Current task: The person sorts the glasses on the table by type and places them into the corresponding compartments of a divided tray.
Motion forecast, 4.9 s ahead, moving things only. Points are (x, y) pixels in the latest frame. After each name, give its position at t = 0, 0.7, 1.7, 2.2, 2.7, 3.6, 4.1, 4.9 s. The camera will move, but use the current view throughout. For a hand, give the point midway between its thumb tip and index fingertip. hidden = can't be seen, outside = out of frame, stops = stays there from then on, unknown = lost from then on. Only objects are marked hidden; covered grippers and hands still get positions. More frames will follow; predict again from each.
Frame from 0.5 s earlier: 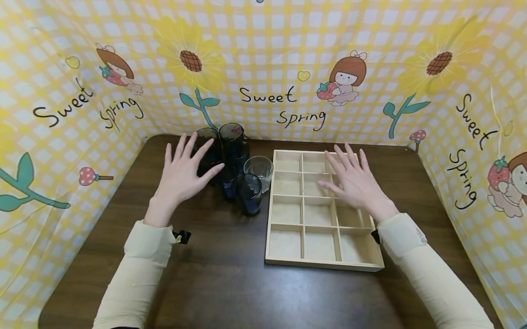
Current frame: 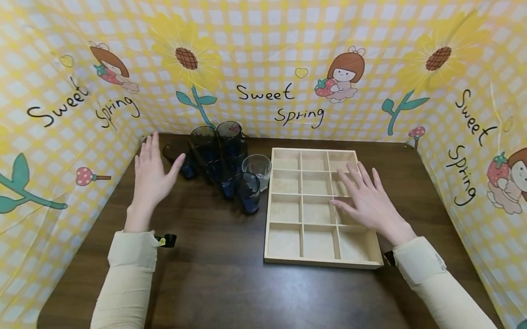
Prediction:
dark smoky glass tumbler: (179, 158) (179, 158) (181, 158) (181, 158) (180, 157) (170, 164) (166, 159) (212, 139)
left hand: (163, 144) (159, 157) (173, 159) (174, 157) (176, 158) (168, 158) (165, 157) (209, 137)
right hand: (326, 184) (344, 196) (346, 227) (344, 232) stops

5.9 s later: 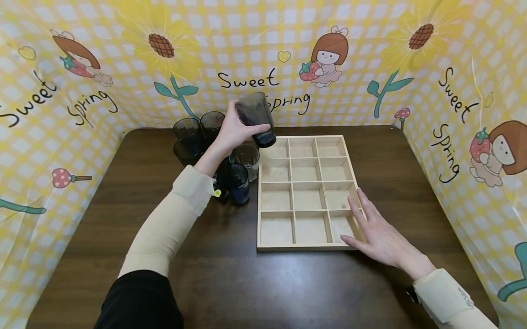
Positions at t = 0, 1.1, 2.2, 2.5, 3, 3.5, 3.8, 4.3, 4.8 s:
dark smoky glass tumbler: (258, 119) (267, 134) (271, 139) stops
left hand: (248, 113) (258, 133) (263, 138) (264, 139) (264, 138) (265, 138) (265, 137) (265, 134) (257, 135)

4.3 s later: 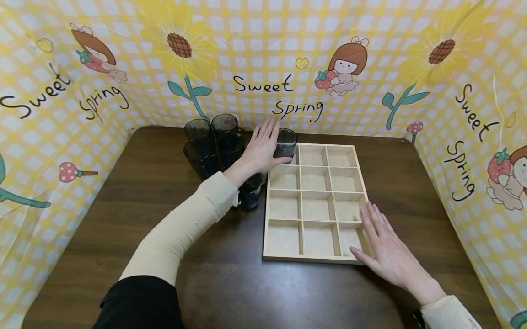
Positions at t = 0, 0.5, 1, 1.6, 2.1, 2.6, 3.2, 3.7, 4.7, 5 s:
left hand: (276, 139) (269, 140) (245, 160) (232, 182) (235, 191) (241, 188) (246, 184) (244, 183) (246, 187) (250, 186)

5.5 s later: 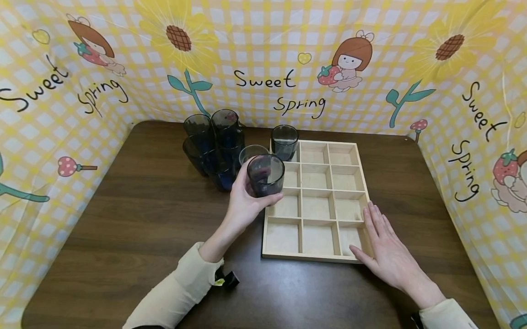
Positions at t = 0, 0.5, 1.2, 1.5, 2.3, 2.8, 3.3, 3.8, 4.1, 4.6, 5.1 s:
dark smoky glass tumbler: (266, 177) (280, 170) (291, 162) (289, 162) (292, 164) (290, 165) stops
left hand: (264, 176) (277, 166) (289, 159) (286, 158) (286, 162) (284, 163) (285, 164) (285, 164) (284, 165) (280, 164) (269, 161)

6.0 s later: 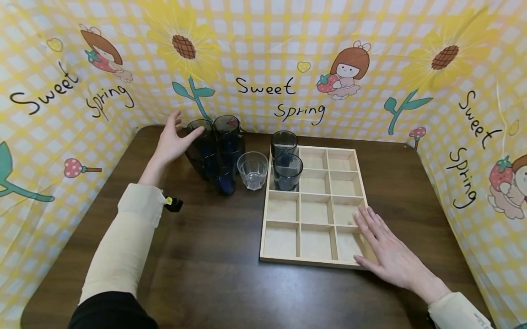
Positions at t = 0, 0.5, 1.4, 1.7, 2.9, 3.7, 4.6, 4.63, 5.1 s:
dark smoky glass tumbler: (202, 136) (202, 134) (202, 134) (201, 134) (184, 116) (194, 102) (253, 156) (255, 159) (284, 189)
left hand: (183, 118) (196, 125) (192, 127) (191, 127) (177, 106) (184, 90) (243, 139) (246, 143) (277, 176)

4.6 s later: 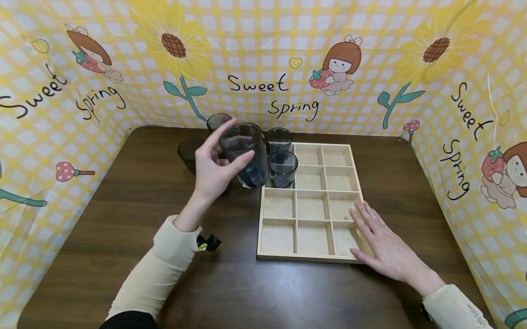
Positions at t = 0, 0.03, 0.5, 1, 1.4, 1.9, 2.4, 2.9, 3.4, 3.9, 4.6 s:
dark smoky glass tumbler: (245, 154) (248, 157) (278, 186) (282, 187) (283, 192) (279, 195) stops
left hand: (235, 137) (239, 141) (272, 173) (276, 176) (278, 185) (273, 190) (272, 193) (269, 192) (242, 179) (197, 170) (178, 159)

